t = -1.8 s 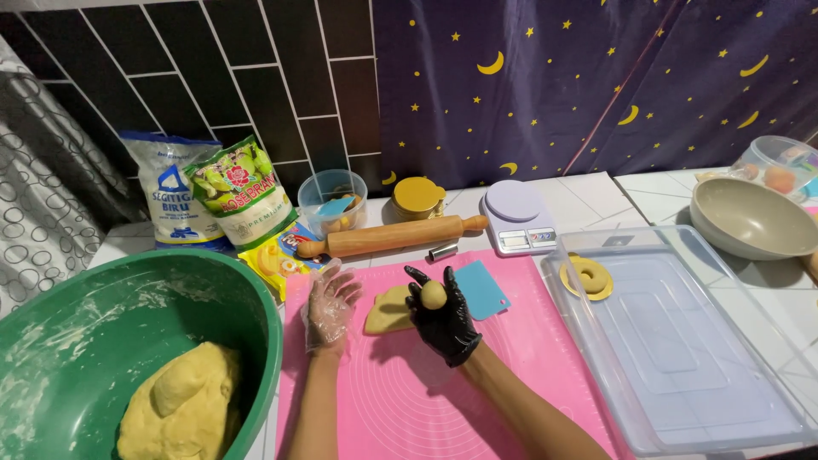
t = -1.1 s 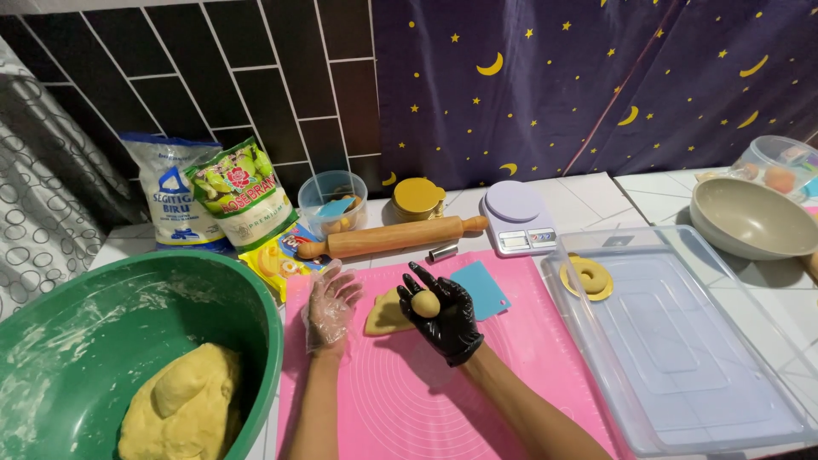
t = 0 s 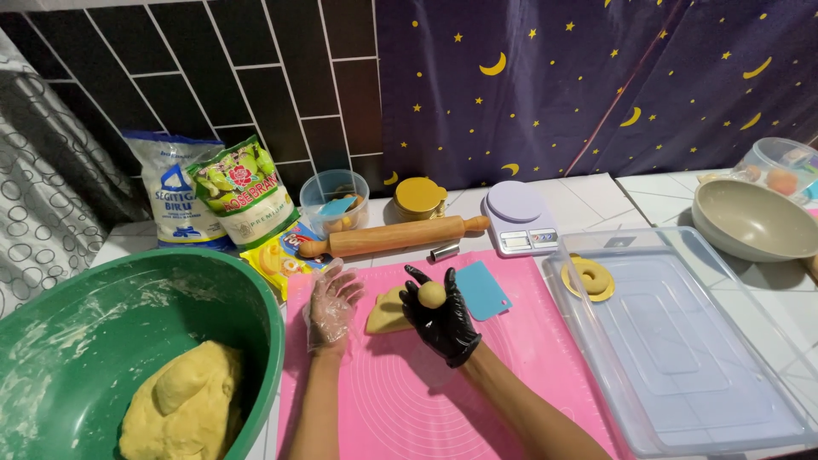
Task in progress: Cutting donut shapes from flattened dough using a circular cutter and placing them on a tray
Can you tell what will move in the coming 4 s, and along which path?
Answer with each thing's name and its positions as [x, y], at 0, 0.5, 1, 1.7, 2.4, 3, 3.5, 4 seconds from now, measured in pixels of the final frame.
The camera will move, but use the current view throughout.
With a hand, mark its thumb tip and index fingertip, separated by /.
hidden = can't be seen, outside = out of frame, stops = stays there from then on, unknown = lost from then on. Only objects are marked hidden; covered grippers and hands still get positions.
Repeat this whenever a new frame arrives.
small dough ball: [432, 295] [429, 299] [430, 302] [417, 294] [439, 301] [416, 305] [416, 298] [420, 309]
right hand: [443, 271]/[414, 271] [445, 271]/[410, 273] [449, 268]/[410, 270] [424, 276]/[398, 279] [456, 265]/[412, 267] [424, 281]/[401, 273] [421, 284]/[401, 273] [410, 303]/[404, 277]

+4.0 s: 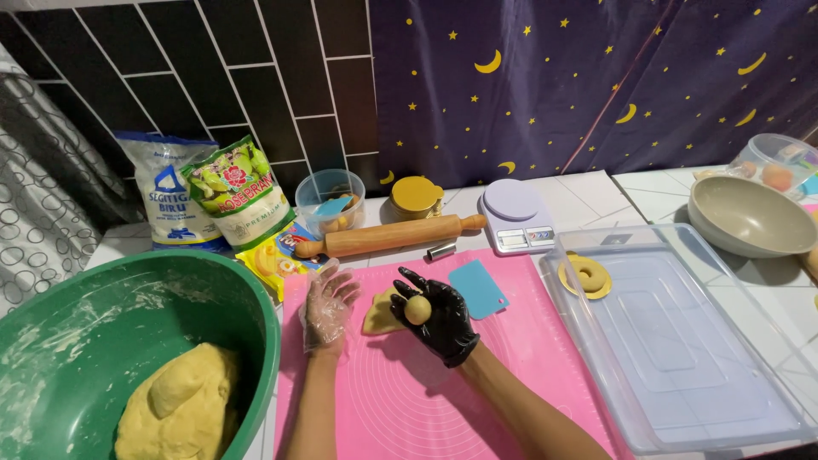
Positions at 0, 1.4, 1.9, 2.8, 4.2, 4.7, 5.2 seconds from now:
small dough ball: [418, 309] [415, 297] [424, 308] [435, 320] [434, 304] [434, 301] [432, 309]
right hand: [408, 303]/[402, 277] [416, 275]/[400, 266] [445, 278]/[428, 293] [438, 277]/[429, 292] [442, 271]/[420, 282] [441, 271]/[420, 281] [443, 277]/[423, 281]

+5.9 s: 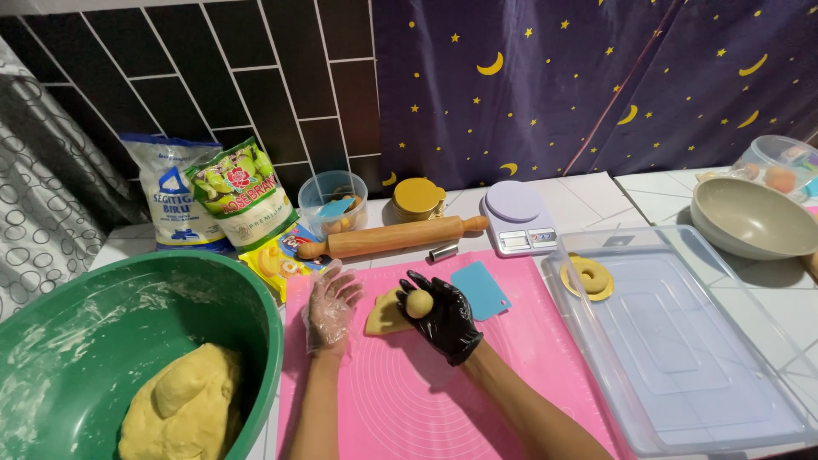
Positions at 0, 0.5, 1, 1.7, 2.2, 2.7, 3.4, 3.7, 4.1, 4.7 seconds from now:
small dough ball: [419, 303] [416, 305] [417, 299] [435, 312] [440, 313] [439, 314] [426, 298] [436, 302] [442, 316] [420, 297]
right hand: [427, 289]/[425, 276] [446, 284]/[428, 294] [404, 301]/[397, 291] [435, 283]/[425, 281] [443, 277]/[424, 285] [439, 278]/[422, 283] [442, 277]/[415, 272] [446, 274]/[418, 276] [446, 283]/[425, 279] [442, 274]/[413, 273]

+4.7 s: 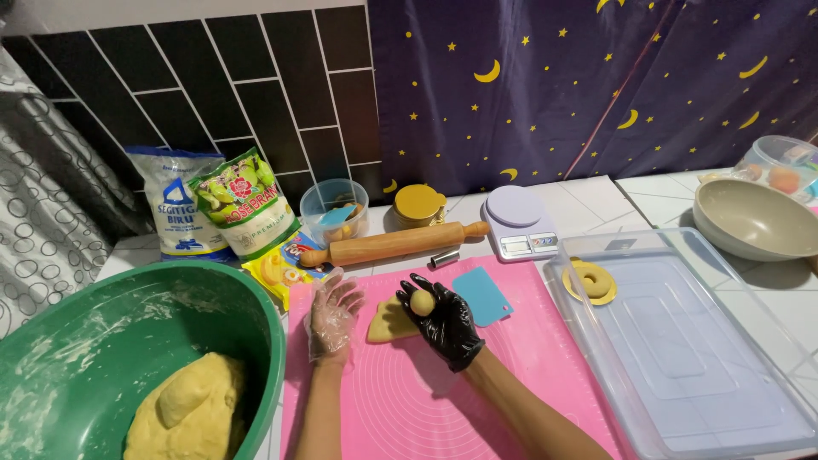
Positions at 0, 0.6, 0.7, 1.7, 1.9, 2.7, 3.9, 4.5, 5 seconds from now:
small dough ball: [422, 303] [442, 304] [445, 312] [442, 315] [424, 310] [440, 326] [400, 368] [397, 332] [430, 303]
left hand: [317, 291]/[338, 274] [317, 291]/[338, 273] [317, 291]/[337, 273] [317, 291]/[338, 273] [317, 291]/[338, 273] [318, 290]/[338, 273] [321, 288]/[342, 274] [317, 290]/[337, 272] [357, 255]/[358, 248]
right hand: [443, 280]/[415, 279] [442, 282]/[429, 274] [453, 276]/[429, 271] [455, 276]/[424, 279] [438, 282]/[415, 282] [445, 281]/[416, 288] [390, 392]/[399, 354] [385, 343]/[378, 330] [419, 297]/[418, 282]

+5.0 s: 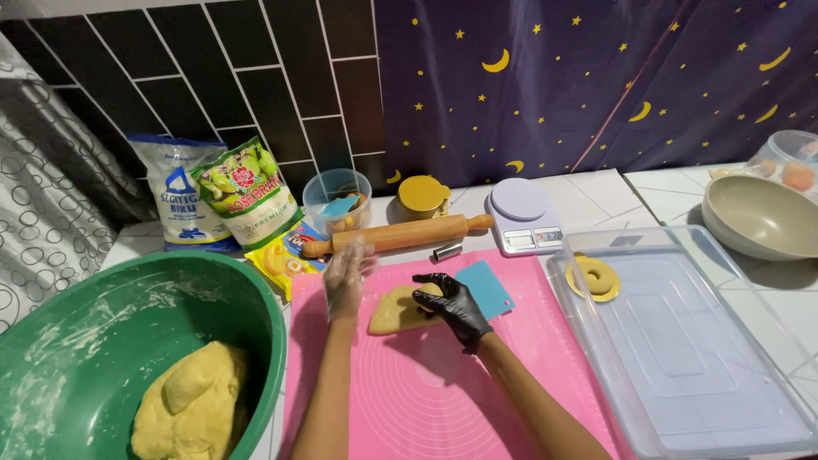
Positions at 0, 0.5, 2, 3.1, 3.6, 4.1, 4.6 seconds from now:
small dough ball: [429, 296] [444, 290] [454, 289] [428, 393] [429, 392] hidden hidden
round gold cake board: [422, 193] [422, 193] [413, 339] [430, 396] stops
left hand: [357, 248]/[358, 240] [418, 190]/[380, 184] [425, 355]/[425, 342] [370, 392]/[366, 384] [357, 379]/[357, 371] [348, 375]/[351, 368] [345, 370]/[348, 362]
right hand: [418, 290]/[418, 276] [455, 262]/[441, 261] [432, 296]/[434, 276] [415, 404]/[420, 375] [417, 404]/[421, 374] [416, 433]/[418, 379] [412, 453]/[417, 384]

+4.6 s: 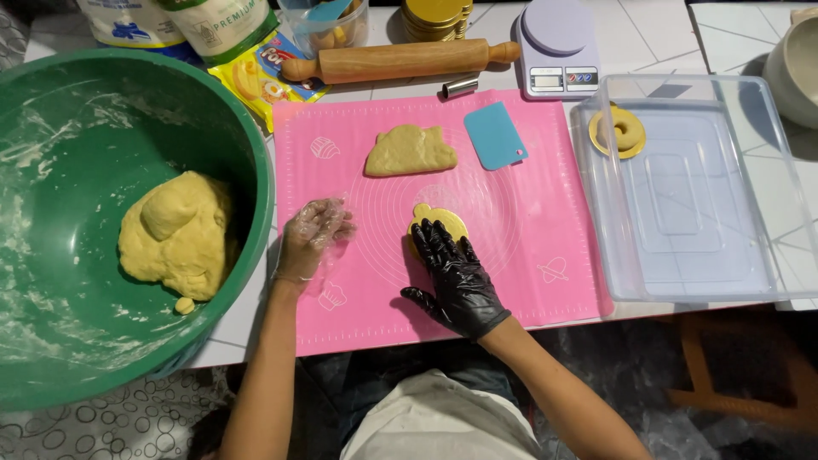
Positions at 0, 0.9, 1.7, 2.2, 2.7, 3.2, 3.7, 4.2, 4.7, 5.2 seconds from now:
small dough ball: hidden [434, 241] [432, 245] [438, 249] [437, 247] [434, 235] [432, 239] [434, 240] [436, 240] [432, 222]
left hand: [338, 212]/[340, 204] [339, 219]/[341, 209] [340, 219]/[342, 210] [341, 220]/[343, 211] [342, 219]/[343, 210] [343, 219]/[344, 212] [343, 220]/[344, 216] [343, 222]/[344, 216] [349, 224]/[348, 215] [351, 227]/[350, 218]
right hand: [406, 292]/[415, 230] [431, 262]/[443, 214] [420, 265]/[428, 228] [442, 228]/[448, 197] [438, 256]/[450, 211] [434, 237]/[437, 216] [432, 244]/[435, 219] [417, 266]/[440, 208] [431, 276]/[440, 195] [427, 266]/[444, 185]

